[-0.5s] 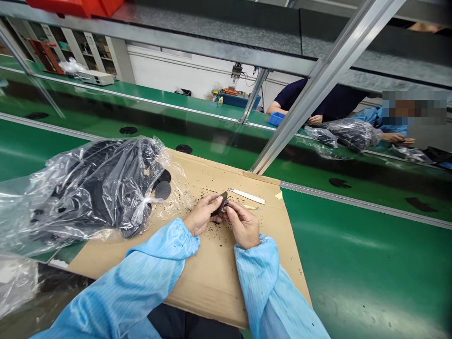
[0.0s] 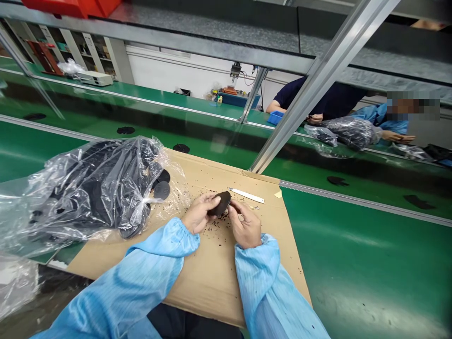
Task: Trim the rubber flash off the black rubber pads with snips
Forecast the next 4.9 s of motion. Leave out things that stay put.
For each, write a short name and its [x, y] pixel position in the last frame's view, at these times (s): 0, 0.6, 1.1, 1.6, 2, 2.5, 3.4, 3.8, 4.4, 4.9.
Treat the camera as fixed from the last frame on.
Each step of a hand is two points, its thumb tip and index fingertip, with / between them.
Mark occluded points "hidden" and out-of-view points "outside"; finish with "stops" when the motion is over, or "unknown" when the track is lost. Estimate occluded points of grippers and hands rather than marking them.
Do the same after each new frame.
black oval rubber pad: [220, 203] [209, 196] [210, 197] [210, 198] [211, 199] [219, 209] [208, 202] [209, 203] [210, 205] [203, 197]
yellow-handled snips: [250, 207] [237, 202] [228, 203] [227, 205] [231, 203] [239, 204] [220, 211] [220, 212] [222, 216] [231, 208]
left hand: [220, 196]/[220, 196] [209, 192]/[207, 192] [211, 192]/[209, 192] [210, 192]/[208, 194] [213, 195]/[209, 190] [224, 204]/[218, 195] [211, 191]/[211, 192] [213, 193]/[212, 193] [215, 195]/[214, 195] [207, 192]/[212, 192]
right hand: [230, 207]/[229, 199] [237, 205]/[236, 196] [227, 210]/[228, 198] [226, 211]/[227, 200] [230, 207]/[230, 198] [228, 208]/[231, 196] [218, 216]/[219, 202] [218, 218]/[219, 204] [219, 220]/[218, 207] [227, 210]/[232, 200]

